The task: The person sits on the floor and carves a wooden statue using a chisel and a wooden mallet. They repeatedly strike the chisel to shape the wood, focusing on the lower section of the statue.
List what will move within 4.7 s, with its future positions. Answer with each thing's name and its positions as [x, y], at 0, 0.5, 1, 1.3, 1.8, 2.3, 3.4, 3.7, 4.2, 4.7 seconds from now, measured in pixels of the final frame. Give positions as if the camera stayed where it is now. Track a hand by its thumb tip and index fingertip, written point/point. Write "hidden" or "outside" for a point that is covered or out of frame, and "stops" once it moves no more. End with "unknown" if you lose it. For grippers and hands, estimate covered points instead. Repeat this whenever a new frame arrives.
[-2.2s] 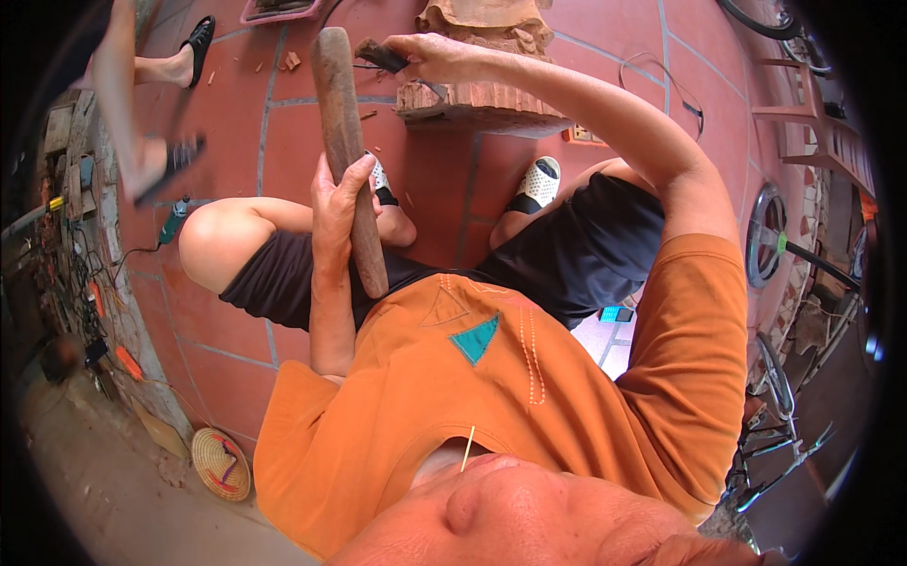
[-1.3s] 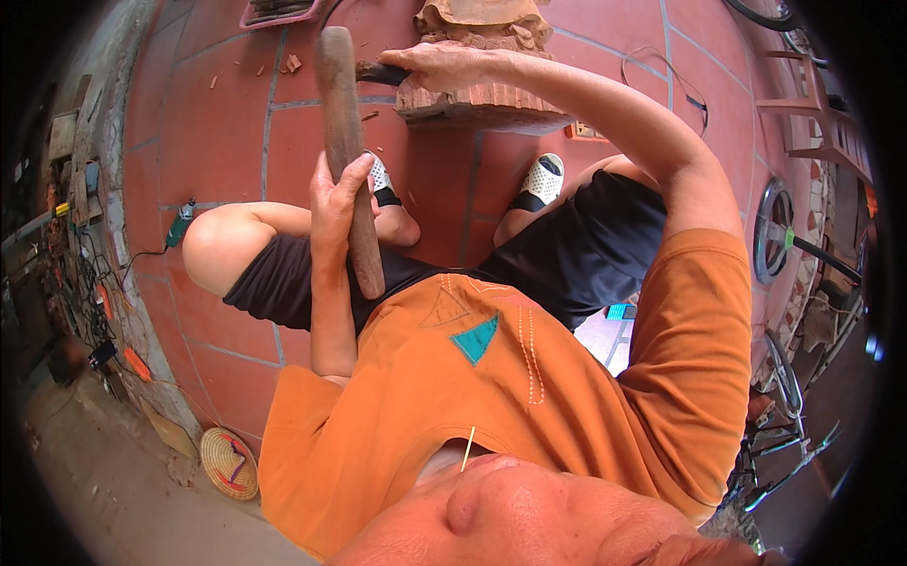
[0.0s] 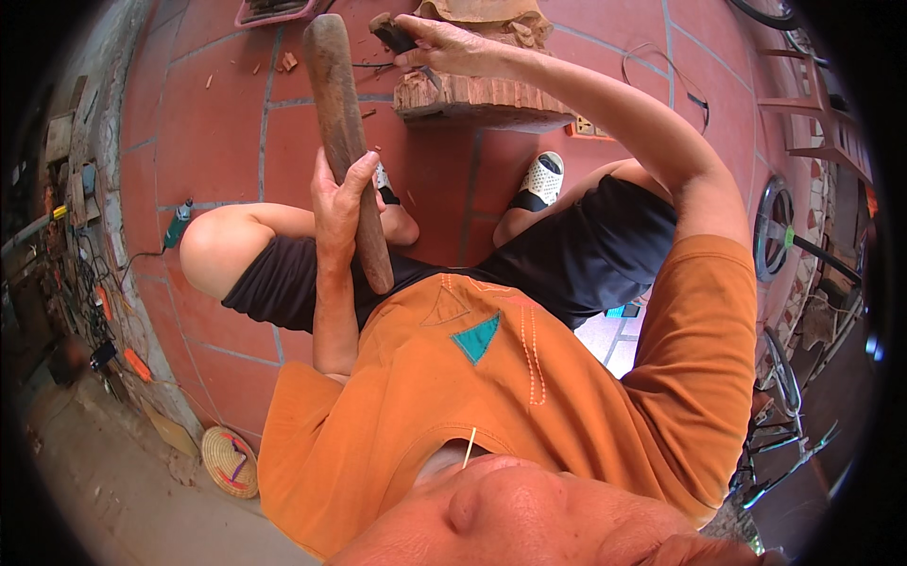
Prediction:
long wooden mallet: [347, 151] [347, 151] [348, 149] [346, 150] [349, 152] [309, 142] [335, 140] [347, 142] [334, 134] [359, 141]
dark-handled chisel: [407, 48] [405, 56] [407, 59] [405, 60] [403, 63] [402, 66] [408, 62] [405, 58] [401, 72] [403, 73]
left hand: [372, 152]/[363, 152] [373, 153]/[365, 151] [372, 151]/[363, 153] [371, 152]/[363, 154] [374, 154]/[366, 152] [348, 140]/[336, 136] [363, 141]/[351, 140] [376, 143]/[362, 143] [370, 138]/[356, 136] [370, 143]/[356, 138]
right hand: [392, 65]/[387, 46] [394, 72]/[380, 41] [396, 73]/[378, 41] [396, 74]/[377, 42] [393, 80]/[375, 47] [392, 84]/[375, 52] [396, 76]/[384, 49] [396, 72]/[382, 45] [397, 89]/[377, 58] [399, 90]/[381, 59]

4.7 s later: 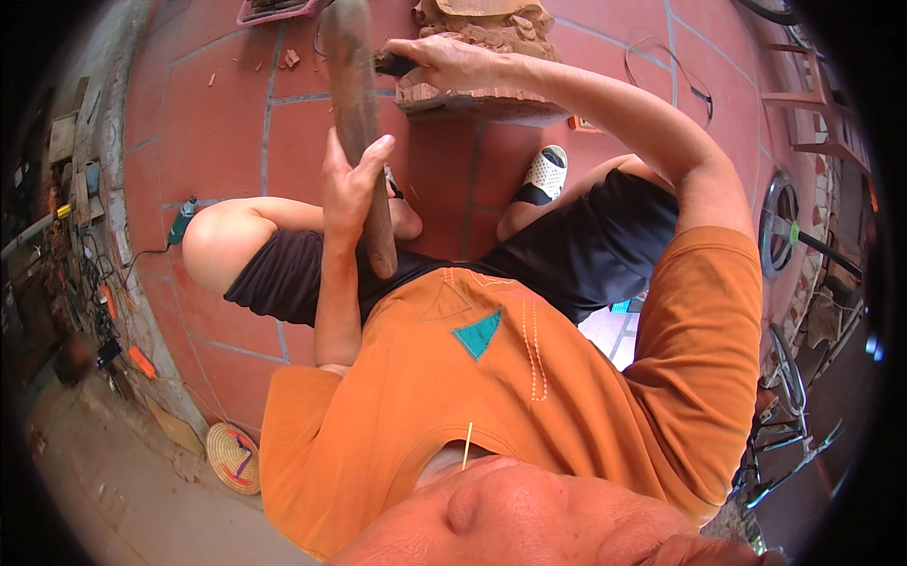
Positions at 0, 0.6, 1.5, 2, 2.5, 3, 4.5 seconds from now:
long wooden mallet: [360, 134] [335, 137] [266, 71] [424, 19] [453, 29] [406, 32] [413, 12]
dark-handled chisel: [404, 67] [408, 59] [475, 39] [487, 63] [483, 69] [504, 75] [498, 71]
left hand: [371, 136]/[357, 131] [358, 135]/[347, 130] [310, 66]/[295, 29] [416, 53]/outside [448, 64]/[460, 1] [414, 50]/[423, 1] [429, 41]/outside
right hand: [400, 84]/[382, 53] [402, 72]/[383, 45] [464, 38]/[473, 19] [475, 66]/[496, 55] [475, 64]/[490, 48] [499, 69]/[508, 60] [497, 66]/[508, 55]

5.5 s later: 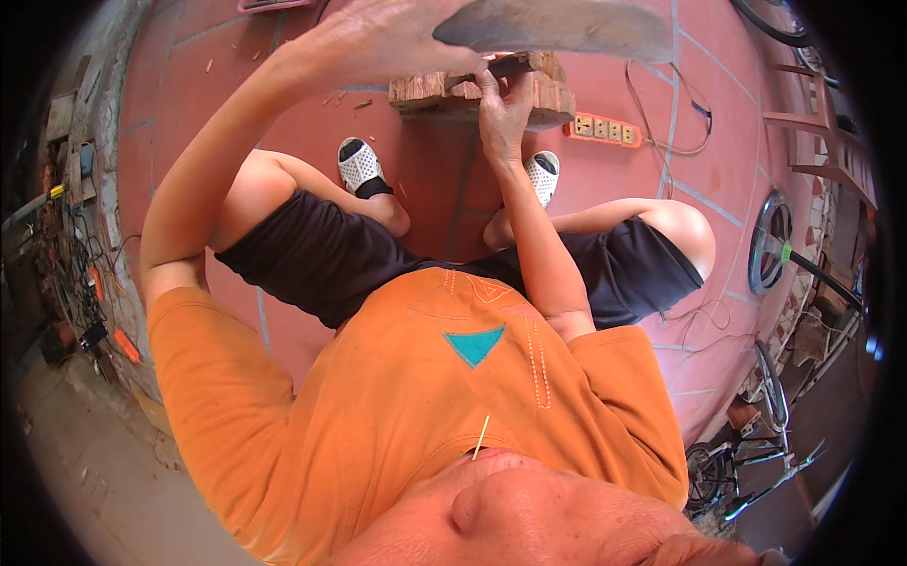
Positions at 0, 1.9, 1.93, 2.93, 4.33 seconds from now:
long wooden mallet: [461, 28] [460, 30] [452, 40] [313, 43] [301, 40]
dark-handled chisel: [489, 71] [499, 70] [498, 70] [575, 120] [580, 125]
carved wooden statue: [479, 64] [479, 64] [479, 64] outside outside
left hand: [464, 69]/[451, 25] [467, 58]/[481, 12] [463, 59]/[483, 16] [336, 43]/[322, 48] [314, 41]/[312, 38]
right hand: [482, 68]/[495, 57] [491, 64]/[501, 56] [492, 64]/[501, 55] [575, 98]/[578, 101] [575, 119]/[572, 118]

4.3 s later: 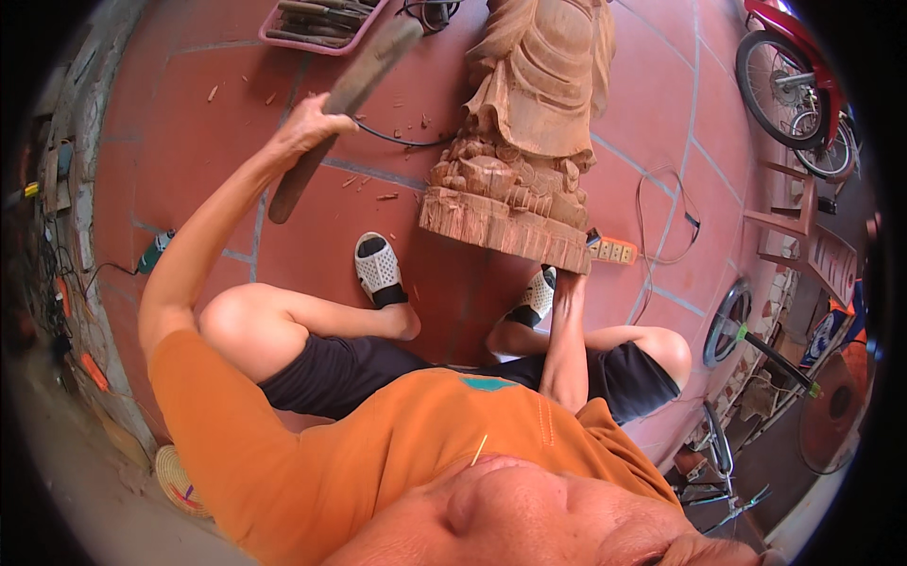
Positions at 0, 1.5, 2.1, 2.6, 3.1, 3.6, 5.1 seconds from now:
long wooden mallet: [337, 116] [256, 66] [259, 134] [243, 212] [301, 306] [356, 302] [335, 289]
dark-handled chisel: [585, 241] [572, 241] [630, 208] [451, 156] [410, 167] [410, 171] [396, 176]
carved wooden statue: [530, 99] [527, 95] [534, 142] stops
left hand: [354, 125]/[349, 113] [273, 70]/[266, 65] [304, 111]/[289, 105] [290, 138]/[282, 120] [328, 314]/[314, 265] [379, 301]/[359, 281] [359, 287]/[328, 265]
right hand: [582, 236]/[579, 232] [573, 240]/[567, 234] [643, 195]/[639, 191] [431, 176]/[432, 130] [399, 190]/[393, 135] [403, 191]/[387, 138] [392, 201]/[376, 156]

